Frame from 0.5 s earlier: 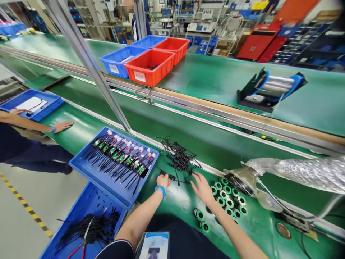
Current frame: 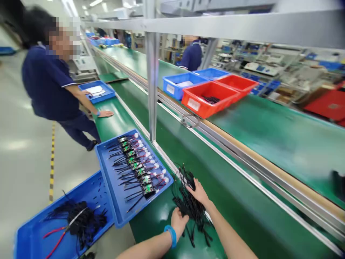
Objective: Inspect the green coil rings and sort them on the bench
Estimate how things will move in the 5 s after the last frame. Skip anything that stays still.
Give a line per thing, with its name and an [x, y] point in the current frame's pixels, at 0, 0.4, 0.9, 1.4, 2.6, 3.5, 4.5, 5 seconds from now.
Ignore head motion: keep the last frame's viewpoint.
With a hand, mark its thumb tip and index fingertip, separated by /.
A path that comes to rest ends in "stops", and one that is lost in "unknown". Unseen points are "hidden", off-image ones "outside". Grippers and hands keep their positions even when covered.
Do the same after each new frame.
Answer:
bundle of black cables: [190, 204] [192, 202] [195, 208] [191, 219] [91, 225] stops
right hand: [188, 187]/[193, 179] [187, 190]/[190, 185] [195, 201]/[196, 205] [193, 210]/[191, 210] outside outside outside outside

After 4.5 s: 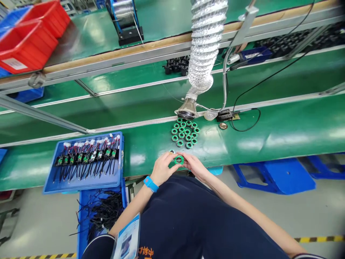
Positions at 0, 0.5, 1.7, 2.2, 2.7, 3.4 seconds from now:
green coil ring: [180, 160] [181, 160] [192, 159] [192, 157] [185, 159] [181, 152]
left hand: [180, 165]/[179, 156] [183, 166]/[181, 156] [184, 167]/[189, 163] [188, 161]/[186, 162] [184, 160]/[179, 158] [173, 157]/[177, 155]
right hand: [182, 153]/[175, 153] [184, 152]/[177, 152] [192, 154]/[187, 160] [192, 154]/[188, 151] [184, 156]/[181, 154] [185, 150]/[181, 149]

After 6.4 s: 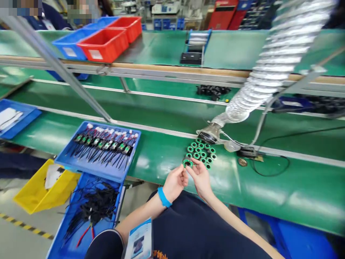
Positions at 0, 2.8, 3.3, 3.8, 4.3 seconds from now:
green coil ring: [188, 164] [206, 187] [204, 183] [199, 184] [188, 183]
left hand: [184, 164]/[187, 172] [191, 182]/[206, 188] [196, 181]/[197, 183] [194, 187]/[191, 183] [185, 183]/[183, 182]
right hand: [188, 167]/[192, 160] [208, 186]/[198, 184] [202, 185]/[198, 175] [200, 181]/[190, 176] [189, 181]/[183, 175]

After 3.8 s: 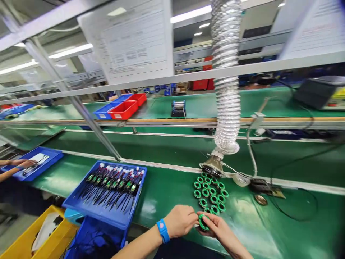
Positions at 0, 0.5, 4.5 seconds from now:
green coil ring: [204, 222] [192, 222] [182, 204]
left hand: [198, 225]/[196, 222] [189, 221]/[187, 220] [179, 207]/[182, 214]
right hand: [203, 218]/[195, 215] [192, 217]/[188, 213] unknown

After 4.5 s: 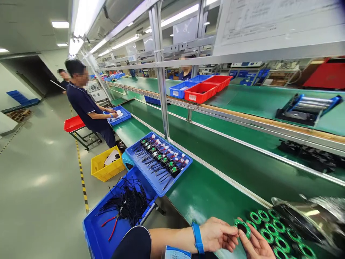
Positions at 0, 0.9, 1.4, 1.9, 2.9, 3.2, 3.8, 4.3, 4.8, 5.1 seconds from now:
green coil ring: [242, 229] [249, 234] outside outside hidden hidden hidden hidden hidden hidden
cluster of green coil rings: [276, 234] [276, 234] [276, 234] [276, 234] [279, 241] [276, 241] [280, 242] [279, 247] [279, 240] [274, 249]
left hand: [237, 229]/[236, 237] [246, 226]/[242, 225] [261, 248]/[265, 249] outside [260, 258]/[278, 237] outside/[277, 240] outside/[281, 240] [296, 249]/[292, 228] [294, 243]/[297, 227] [288, 241]/[292, 231]

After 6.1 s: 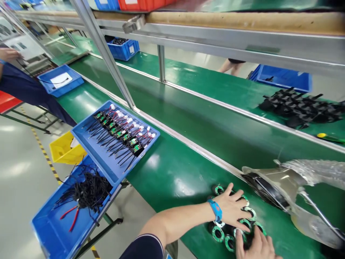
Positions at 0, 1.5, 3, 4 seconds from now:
cluster of green coil rings: [236, 219] [248, 222] outside hidden
left hand: [250, 232]/[252, 215] [228, 226]/[244, 219] outside [283, 219]/[264, 199]
right hand: [240, 234]/[259, 225] [244, 242]/[259, 221] outside outside

